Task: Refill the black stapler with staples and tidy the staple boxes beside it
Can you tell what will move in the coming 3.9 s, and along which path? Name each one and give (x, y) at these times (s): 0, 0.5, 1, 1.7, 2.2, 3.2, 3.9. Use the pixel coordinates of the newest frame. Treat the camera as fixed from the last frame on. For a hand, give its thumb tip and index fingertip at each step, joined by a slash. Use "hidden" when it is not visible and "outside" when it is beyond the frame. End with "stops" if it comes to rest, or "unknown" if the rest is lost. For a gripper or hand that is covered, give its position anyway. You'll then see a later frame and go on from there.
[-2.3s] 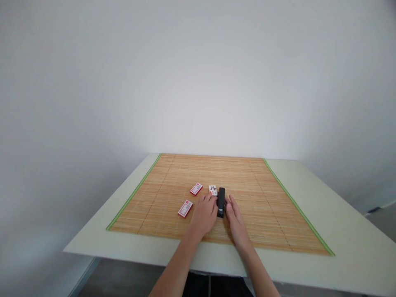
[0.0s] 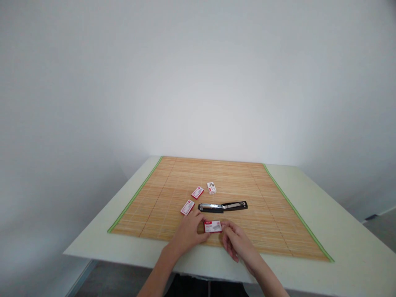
strip of staples: hidden hidden hidden (211, 206) (207, 219) hidden hidden
left hand: (209, 233)/(209, 224) (205, 232)/(204, 222) (203, 222)/(201, 211) (203, 221)/(202, 208) (199, 232)/(201, 221) (201, 232)/(202, 224) (202, 220)/(203, 208)
right hand: (221, 225)/(218, 228) (221, 232)/(217, 220) (223, 224)/(219, 212) (208, 205)/(207, 205) (208, 215)/(208, 217) (226, 233)/(223, 226) (245, 209)/(245, 198)

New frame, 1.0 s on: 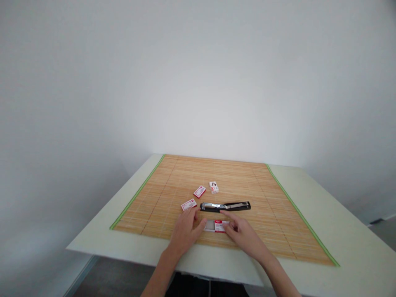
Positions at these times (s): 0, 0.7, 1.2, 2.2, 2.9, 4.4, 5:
black stapler: (225, 207) (225, 207) (225, 207) (225, 207) (225, 207) (231, 222) (230, 223)
red and white staple box: (220, 226) (216, 227) (212, 226) (217, 226) (214, 226) (214, 225) (188, 204)
red and white staple box: (189, 205) (189, 205) (189, 205) (189, 205) (189, 205) (189, 205) (168, 204)
red and white staple box: (199, 191) (199, 191) (199, 191) (199, 191) (199, 191) (199, 191) (187, 188)
strip of staples: hidden (213, 206) (209, 219) hidden hidden hidden hidden
left hand: (204, 222)/(202, 210) (205, 221)/(203, 207) (200, 232)/(203, 221) (202, 231)/(204, 224) (203, 219)/(205, 208) (216, 229)/(212, 221) (191, 203)/(194, 190)
right hand: (225, 224)/(221, 212) (210, 205)/(208, 205) (210, 215)/(210, 217) (228, 234)/(224, 226) (248, 210)/(248, 199) (228, 209)/(228, 209) (228, 210)/(228, 209)

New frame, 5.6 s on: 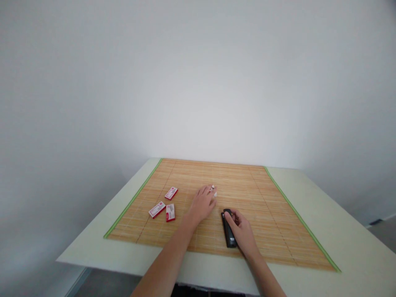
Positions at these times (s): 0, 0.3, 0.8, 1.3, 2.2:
black stapler: (229, 229) (228, 228) (220, 231) (182, 209) (179, 207)
small white patterned box: (213, 191) (198, 190) (175, 199) stops
left hand: (214, 201)/(216, 189) (200, 198)/(203, 195) (168, 202)/(169, 194) (161, 202)/(163, 196) (166, 202)/(168, 195)
right hand: (228, 214)/(226, 213) (227, 215)/(228, 209) (215, 243)/(221, 217) (182, 225)/(185, 204) (180, 222)/(183, 202)

